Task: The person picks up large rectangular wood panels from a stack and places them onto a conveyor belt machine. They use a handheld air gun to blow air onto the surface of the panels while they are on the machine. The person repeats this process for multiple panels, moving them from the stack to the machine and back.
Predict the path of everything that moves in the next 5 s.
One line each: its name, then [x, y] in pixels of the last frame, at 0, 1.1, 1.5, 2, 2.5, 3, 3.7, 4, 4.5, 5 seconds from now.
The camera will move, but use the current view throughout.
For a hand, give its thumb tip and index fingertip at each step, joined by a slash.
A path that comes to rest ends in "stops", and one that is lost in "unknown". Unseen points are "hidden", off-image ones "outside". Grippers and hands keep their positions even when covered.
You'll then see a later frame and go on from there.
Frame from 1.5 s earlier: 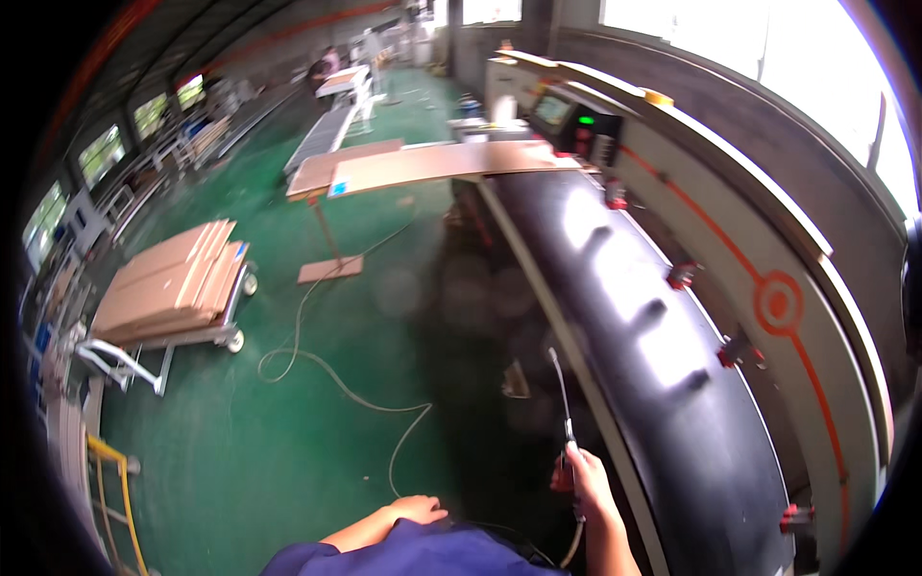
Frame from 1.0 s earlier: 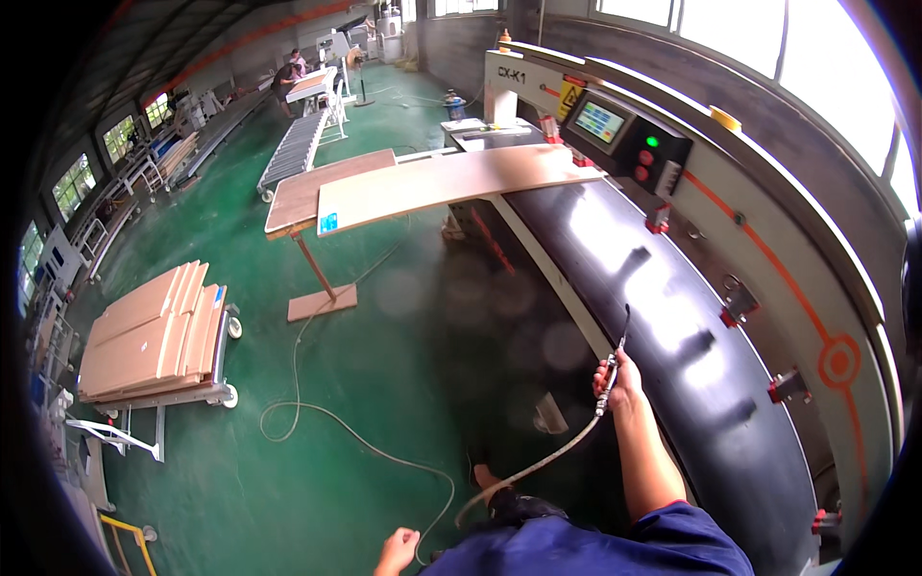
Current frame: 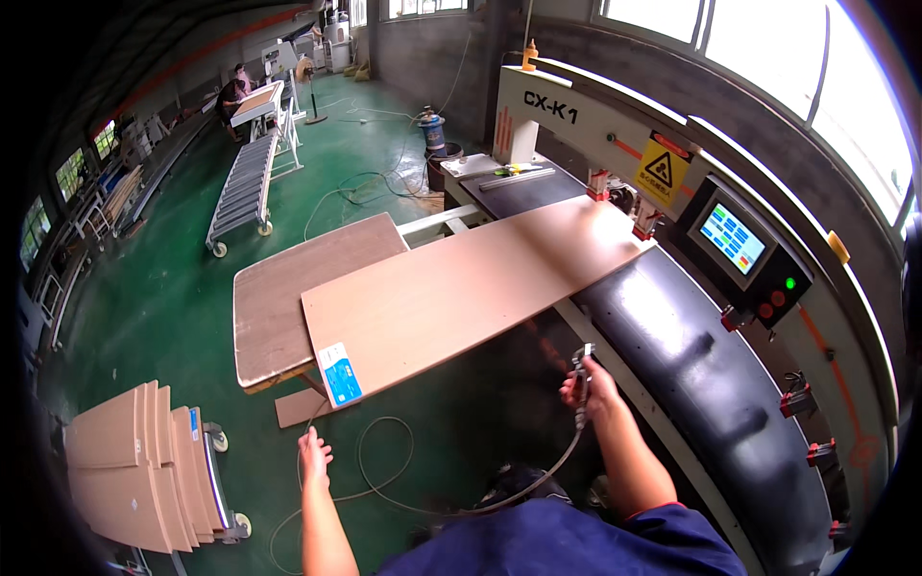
air gun with hose: [582, 374] [569, 335] [519, 340] [429, 346] [292, 517] hidden hidden hidden hidden hidden
wood panel with blue label: [475, 288] [476, 344] [367, 365] [335, 441] outside outside hidden hidden hidden hidden
left hand: [313, 429]/[316, 433] [307, 400]/[317, 427] [197, 461]/[216, 486] outside outside outside unknown
right hand: [592, 356]/[576, 374] [564, 314]/[553, 317] [521, 322]/[518, 308] [416, 338]/[405, 339] [269, 522]/[269, 525] unknown

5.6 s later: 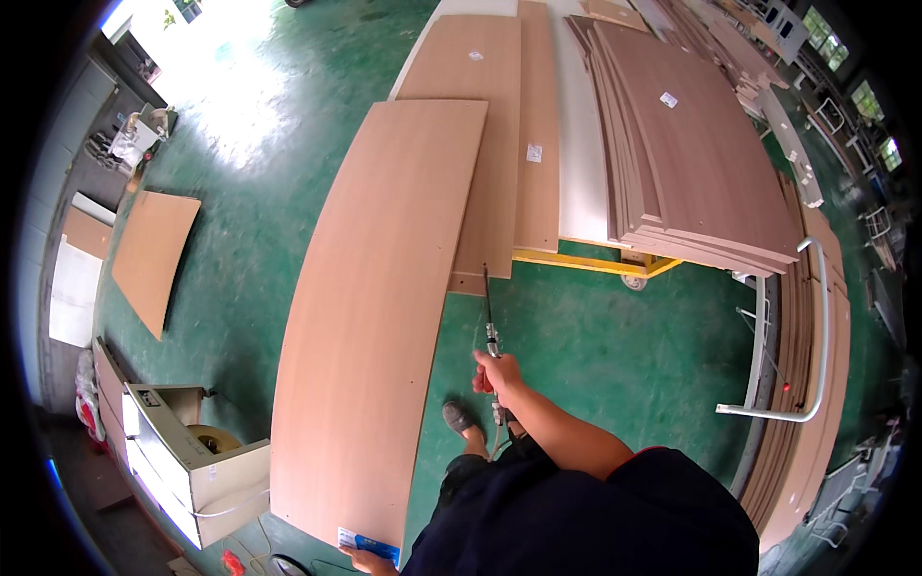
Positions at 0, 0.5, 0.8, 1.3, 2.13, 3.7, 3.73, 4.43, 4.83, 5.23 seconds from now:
air gun with hose: [494, 347] [507, 338] [538, 322] [558, 311] [638, 445] [720, 563] [723, 562] [743, 542] [741, 550] [790, 552]
wood panel with blue label: [375, 302] [384, 289] [396, 266] [428, 209] [487, 140] hidden hidden hidden hidden [705, 307]
pair of wood panels with white sticker: [821, 389] [821, 389] [821, 389] [821, 389] [821, 389] [821, 389] [821, 389] [788, 428] [802, 416] [822, 412]
left hand: [340, 542]/[354, 545] [355, 524]/[371, 523] [360, 492]/[375, 486] [406, 420]/[420, 414] [459, 272]/[472, 288] [763, 449]/[757, 447] [767, 449]/[762, 448] [791, 394]/[778, 396] [799, 402]/[788, 401] [843, 408]/[839, 408]
right hand: [477, 349]/[482, 368] [488, 336]/[491, 353] [520, 317]/[524, 331] [540, 309]/[543, 322] [630, 434]/[623, 441] [725, 555]/[718, 556] [728, 554]/[722, 555] [745, 536]/[741, 538] [742, 543]/[739, 545] [785, 552]/[783, 553]

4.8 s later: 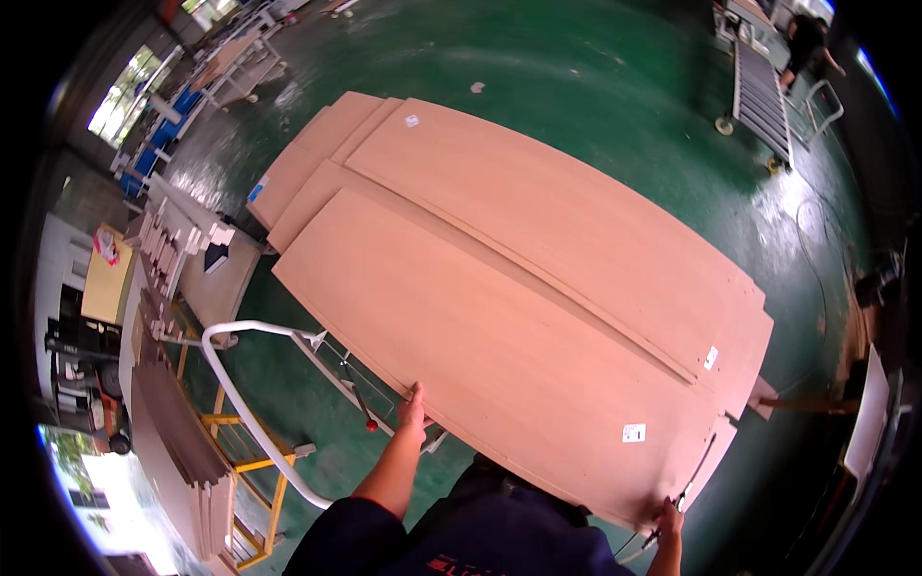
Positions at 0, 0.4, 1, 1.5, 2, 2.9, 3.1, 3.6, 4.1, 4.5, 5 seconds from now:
air gun with hose: [676, 507] [777, 450] [843, 375] [827, 392] [762, 504] [669, 522] [687, 502] [695, 473] [733, 489] hidden hidden
pair of wood panels with white sticker: [475, 353] [462, 322] [528, 239] [603, 287] [561, 360] [501, 375] [500, 372] [468, 362] [469, 344] [440, 355] [320, 517]
left hand: [420, 383]/[422, 392] [427, 312]/[430, 322] [509, 173]/[510, 197] [496, 165]/[488, 194] [395, 320]/[395, 317] [398, 387]/[416, 388] [399, 395]/[417, 393] [366, 377]/[382, 374] [362, 380]/[379, 369] [345, 396]/[365, 376] [286, 549]/[288, 532]
right hand: [670, 496]/[662, 508] [760, 465]/[755, 474] [818, 383]/[816, 388] [815, 381]/[807, 391] [758, 494]/[751, 495] [659, 516]/[655, 520] [675, 501]/[672, 504] [692, 467]/[689, 470] [720, 492]/[708, 496] [728, 519]/[715, 518] outside

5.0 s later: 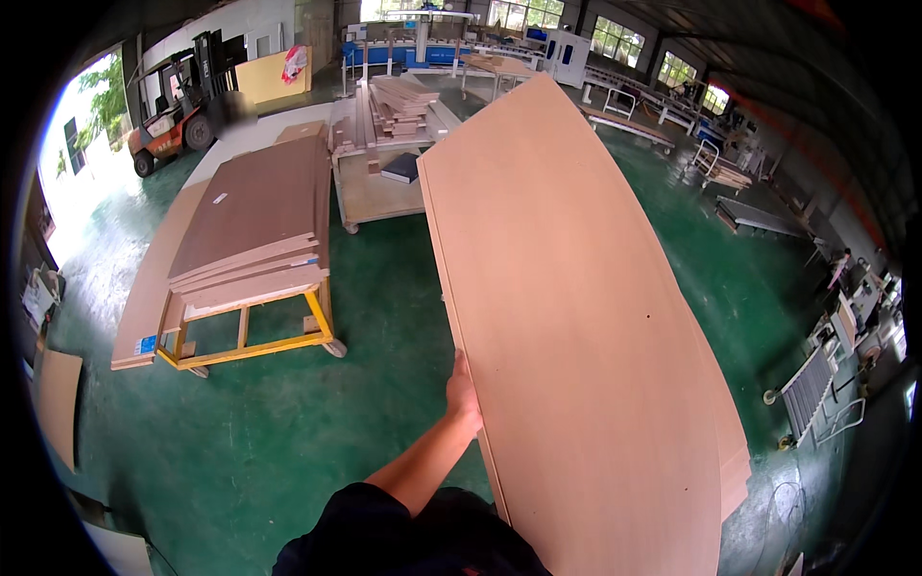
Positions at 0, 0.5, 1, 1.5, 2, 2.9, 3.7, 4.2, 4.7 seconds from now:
air gun with hose: hidden hidden hidden hidden hidden [158, 532] [124, 403] [170, 525] [226, 564]
pair of wood panels with white sticker: [576, 346] [255, 330] [111, 367] [100, 365] [101, 373] [119, 321] [144, 277] [156, 288] [155, 281]
left hand: [465, 352]/[490, 343] [219, 353]/[243, 345] [118, 382]/[133, 379] [107, 366]/[121, 374] [109, 374]/[120, 387] [124, 343]/[124, 327] [137, 328]/[140, 327] [136, 330]/[140, 330] [165, 347]/[167, 345]

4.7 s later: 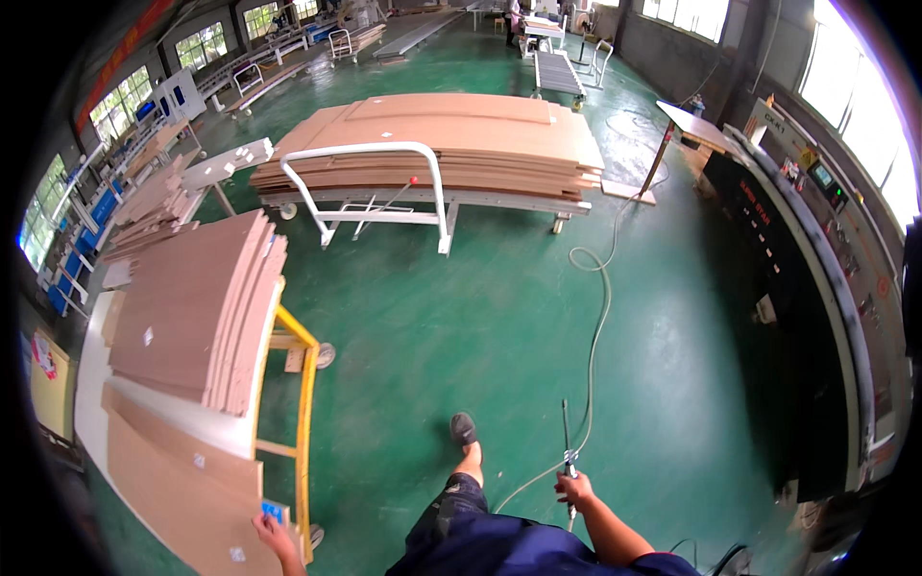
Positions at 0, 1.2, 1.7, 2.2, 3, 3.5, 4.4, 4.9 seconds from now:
air gun with hose: [569, 469] [573, 149] [564, 141] [557, 127] [569, 162] [576, 171] [615, 182] [630, 150]
pair of wood panels with white sticker: [449, 108] [449, 108] [483, 91] [484, 95] [474, 119] [480, 111] [498, 109] [508, 79]
left hand: [268, 517]/[265, 514] [479, 165]/[473, 165] [491, 122]/[487, 119] [489, 125]/[485, 124] [498, 154]/[494, 153] [505, 158]/[501, 157] [513, 156]/[512, 166] [530, 108]/[534, 118]
right hand: [556, 474]/[559, 479] [565, 146]/[566, 154] [557, 140]/[557, 145] [549, 127]/[550, 130] [561, 163]/[565, 165] [570, 172]/[572, 173] [604, 183]/[606, 185] [621, 150]/[621, 153]

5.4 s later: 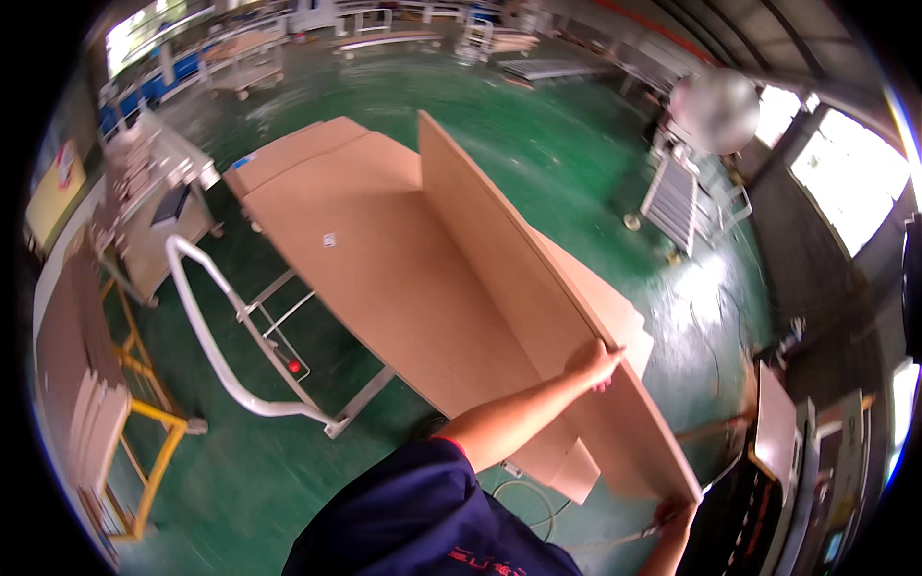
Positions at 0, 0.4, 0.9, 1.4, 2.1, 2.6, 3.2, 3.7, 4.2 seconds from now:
air gun with hose: [677, 516] [687, 489] [638, 533] [570, 555] [549, 566] [642, 570] outside outside hidden
pair of wood panels with white sticker: [547, 317] [583, 341] [573, 403] [517, 420] [450, 370] [503, 355] [603, 430] [706, 527] [741, 527]
left hand: [626, 347]/[609, 371] [634, 328]/[611, 346] [530, 360]/[521, 379] [436, 422]/[440, 430] [438, 440]/[437, 454] [387, 308]/[417, 312] [466, 354]/[491, 353] [674, 431]/[681, 427] [731, 461]/[730, 458]
right hand: [694, 492]/[674, 495] [692, 480]/[678, 486] [628, 525]/[625, 522] [556, 554]/[558, 546] [540, 554]/[537, 555] [623, 564]/[625, 575] outside outside outside

